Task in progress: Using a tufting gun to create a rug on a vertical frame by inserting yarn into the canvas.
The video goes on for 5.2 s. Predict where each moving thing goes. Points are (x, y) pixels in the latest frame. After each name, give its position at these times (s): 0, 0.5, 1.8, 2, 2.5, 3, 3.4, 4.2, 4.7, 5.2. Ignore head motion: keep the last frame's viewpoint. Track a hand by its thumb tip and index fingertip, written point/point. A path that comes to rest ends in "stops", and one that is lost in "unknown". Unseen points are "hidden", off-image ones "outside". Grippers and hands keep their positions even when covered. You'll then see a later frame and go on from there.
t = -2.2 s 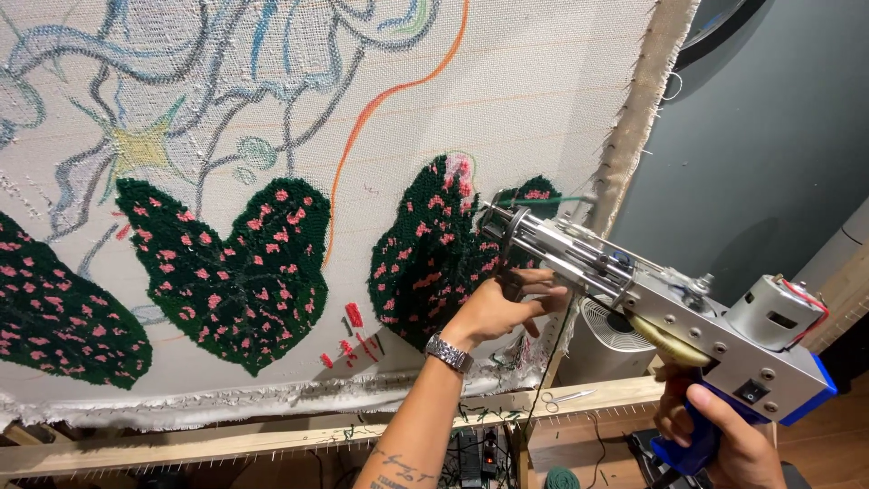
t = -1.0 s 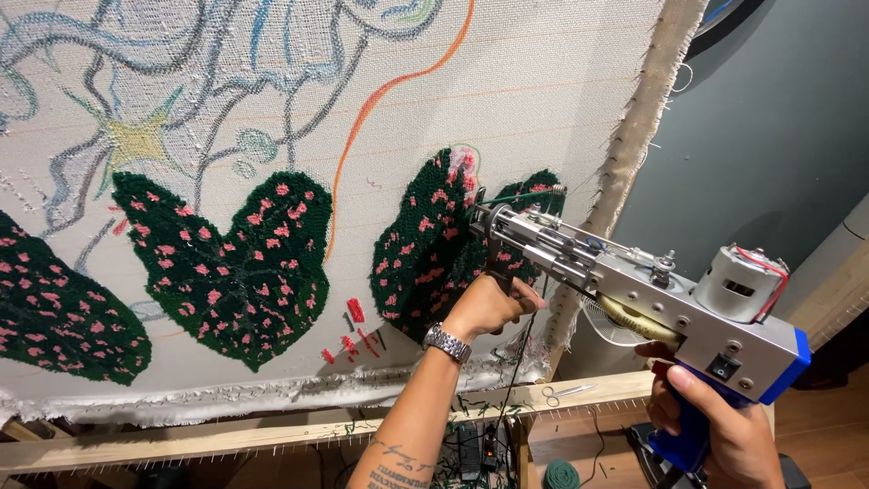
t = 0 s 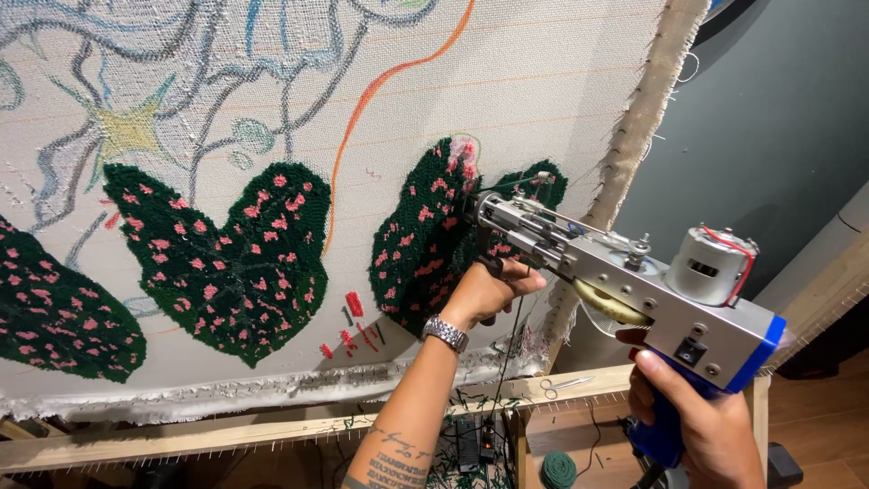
silver and blue tufting gun: (618, 283) (577, 280) (601, 287) (606, 288) (622, 293) (595, 302) (612, 283) (612, 291) (617, 293) (605, 287)
left hand: (544, 284)/(537, 283) (506, 262)/(502, 261) (520, 270)/(517, 264) (522, 273)/(518, 267) (526, 276)/(527, 267) (509, 272)/(513, 265) (514, 271)/(518, 267) (522, 273)/(521, 270) (525, 274)/(524, 270) (525, 274)/(529, 257)
right hand: (645, 357)/(642, 350) (586, 360)/(609, 334) (614, 362)/(617, 362) (621, 365)/(623, 362) (637, 365)/(637, 362) (606, 382)/(619, 354) (627, 355)/(630, 351) (636, 365)/(637, 362) (640, 370)/(645, 365) (618, 367)/(629, 357)

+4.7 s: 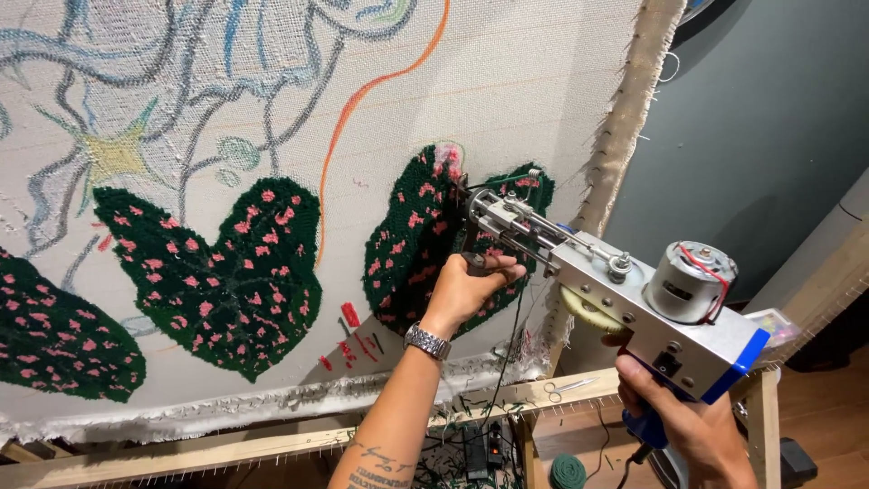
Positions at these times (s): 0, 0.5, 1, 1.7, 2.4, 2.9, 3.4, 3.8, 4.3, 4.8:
silver and blue tufting gun: (603, 288) (590, 282) (598, 281) (608, 277) (675, 293) (690, 297) (679, 302) (673, 300) (664, 302) (666, 302)
left hand: (514, 273)/(513, 269) (512, 273)/(517, 256) (508, 272)/(518, 257) (507, 273)/(518, 257) (542, 279)/(556, 279) (467, 203)/(457, 195) (451, 180)/(445, 178) (409, 192)/(408, 191) (457, 194)/(441, 177) (434, 195)/(428, 193)
right hand: (626, 363)/(633, 359) (603, 361)/(616, 350) (618, 356)/(626, 355) (626, 350)/(629, 344) (700, 374)/(677, 354) (719, 379)/(691, 349) (712, 384)/(680, 349) (709, 384)/(679, 354) (705, 384)/(683, 361) (703, 381)/(674, 356)

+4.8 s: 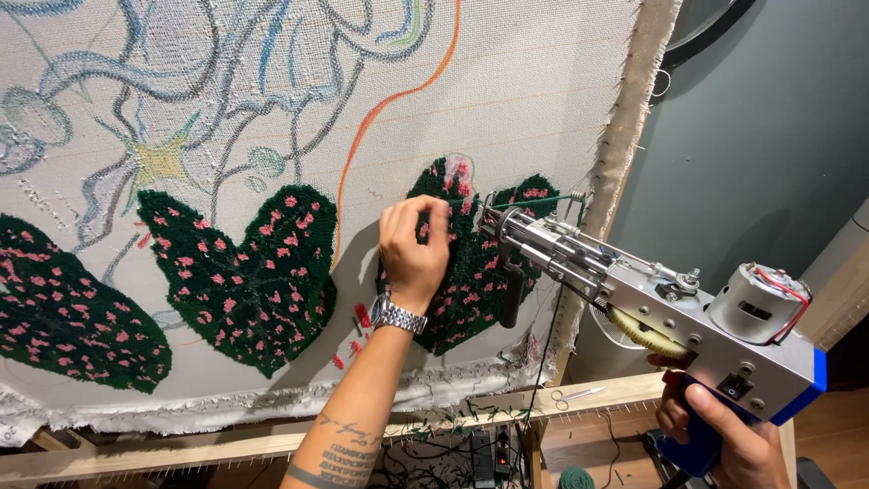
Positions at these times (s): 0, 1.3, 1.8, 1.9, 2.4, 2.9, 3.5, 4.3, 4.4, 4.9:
silver and blue tufting gun: (657, 310) (599, 281) (590, 277) (595, 279) (630, 285) (670, 289) (664, 300) (663, 289) (655, 282) (639, 275)
left hand: (437, 204)/(431, 202) (485, 292)/(493, 292) (481, 293)/(494, 293) (480, 293)/(496, 293) (503, 294)/(521, 297) (461, 259)/(480, 243) (453, 257)/(463, 250) (537, 306)/(553, 293) (533, 300)/(549, 298) (531, 293)/(542, 301)
right hand: (691, 385)/(666, 363) (661, 349)/(624, 327) (655, 340)/(617, 327) (658, 342)/(618, 329) (692, 352)/(651, 342) (734, 356)/(666, 332) (734, 370)/(663, 355) (718, 360)/(674, 333) (712, 357)/(681, 331) (687, 346)/(662, 332)

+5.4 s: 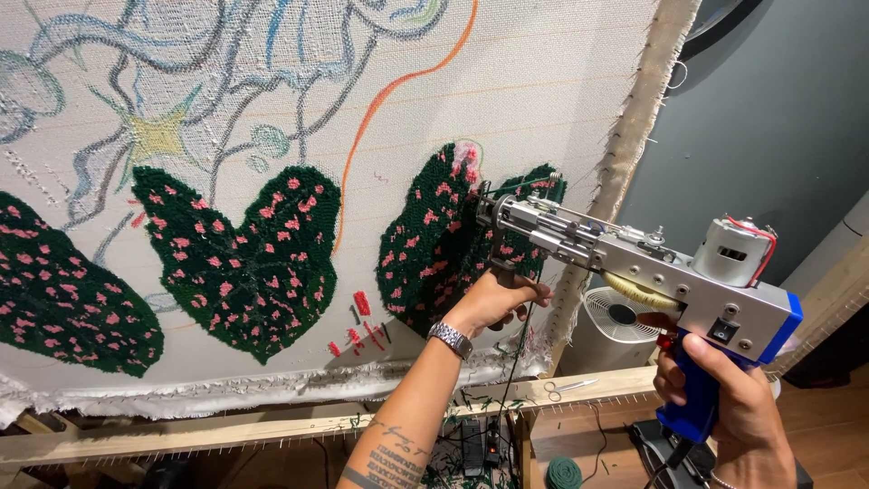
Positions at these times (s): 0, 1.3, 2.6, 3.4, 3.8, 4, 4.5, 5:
silver and blue tufting gun: (644, 269) (634, 267) (612, 272) (638, 279) (674, 288) (685, 286) (645, 277) (639, 275)
left hand: (537, 292)/(547, 295) (538, 273)/(532, 276) (502, 258)/(490, 284) (518, 266)/(521, 260) (541, 281)/(558, 281) (540, 289)/(554, 290) (532, 291)/(544, 297) (536, 294)/(539, 298)
right hand: (693, 339)/(671, 325) (667, 339)/(657, 334) (633, 342)/(630, 336) (671, 359)/(669, 346) (711, 368)/(690, 349) (725, 369)/(699, 344) (689, 352)/(671, 342) (677, 348)/(666, 342)

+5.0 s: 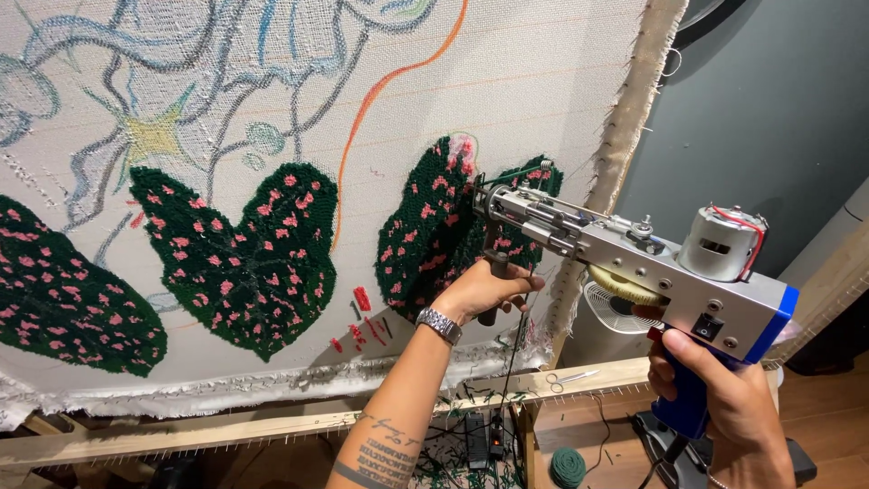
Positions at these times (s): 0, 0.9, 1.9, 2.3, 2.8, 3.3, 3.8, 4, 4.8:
silver and blue tufting gun: (634, 264) (598, 262) (629, 268) (674, 285) (667, 276) (654, 272) (642, 266) (637, 259) (613, 264)
left hand: (533, 285)/(537, 289) (503, 259)/(513, 249) (520, 267)/(531, 246) (546, 282)/(565, 278) (547, 286)/(553, 283) (537, 278)/(551, 282) (533, 280)/(538, 283) (538, 273)/(538, 279) (532, 257)/(535, 250)
right hand: (673, 334)/(662, 329) (614, 334)/(614, 329) (661, 345)/(659, 336) (716, 367)/(689, 349) (715, 352)/(686, 317) (705, 347)/(689, 318) (686, 334)/(658, 320) (678, 331)/(652, 321) (636, 334)/(642, 329)

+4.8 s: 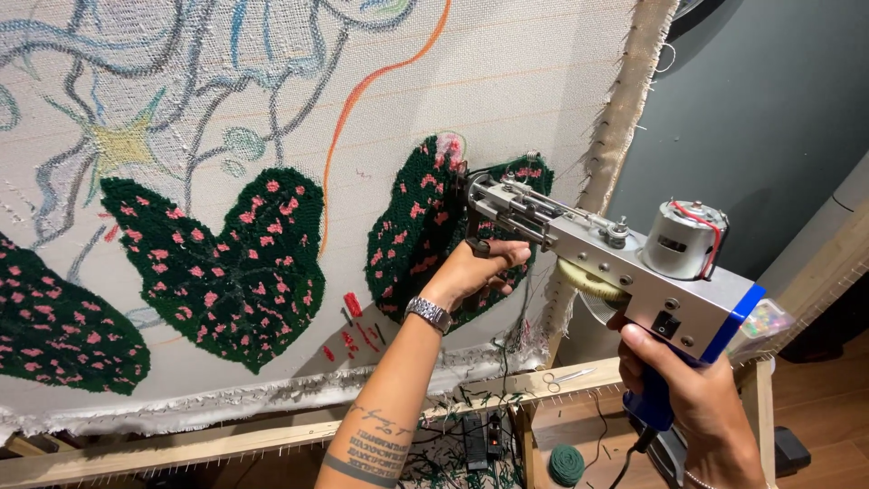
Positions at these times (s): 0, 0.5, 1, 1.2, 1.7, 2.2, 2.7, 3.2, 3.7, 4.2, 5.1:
silver and blue tufting gun: (603, 259) (601, 261) (609, 259) (621, 268) (649, 275) (651, 277) (646, 274) (634, 265) (626, 260) (601, 255) (607, 257)
left hand: (522, 254)/(526, 247) (520, 256)/(524, 250) (523, 253)/(528, 244) (523, 265)/(528, 250) (538, 275)/(548, 274) (534, 283)/(544, 280) (529, 277)/(546, 277) (529, 280)/(539, 283) (536, 273)/(532, 283) (522, 261)/(522, 262) (517, 255)/(521, 238)
right hand: (627, 329)/(633, 323) (625, 332)/(624, 326) (634, 332)/(625, 323) (655, 344)/(652, 332) (695, 357)/(688, 335) (702, 353)/(680, 324) (700, 354)/(682, 315) (685, 342)/(651, 326) (667, 333)/(649, 324) (633, 331)/(618, 325) (638, 331)/(633, 331)

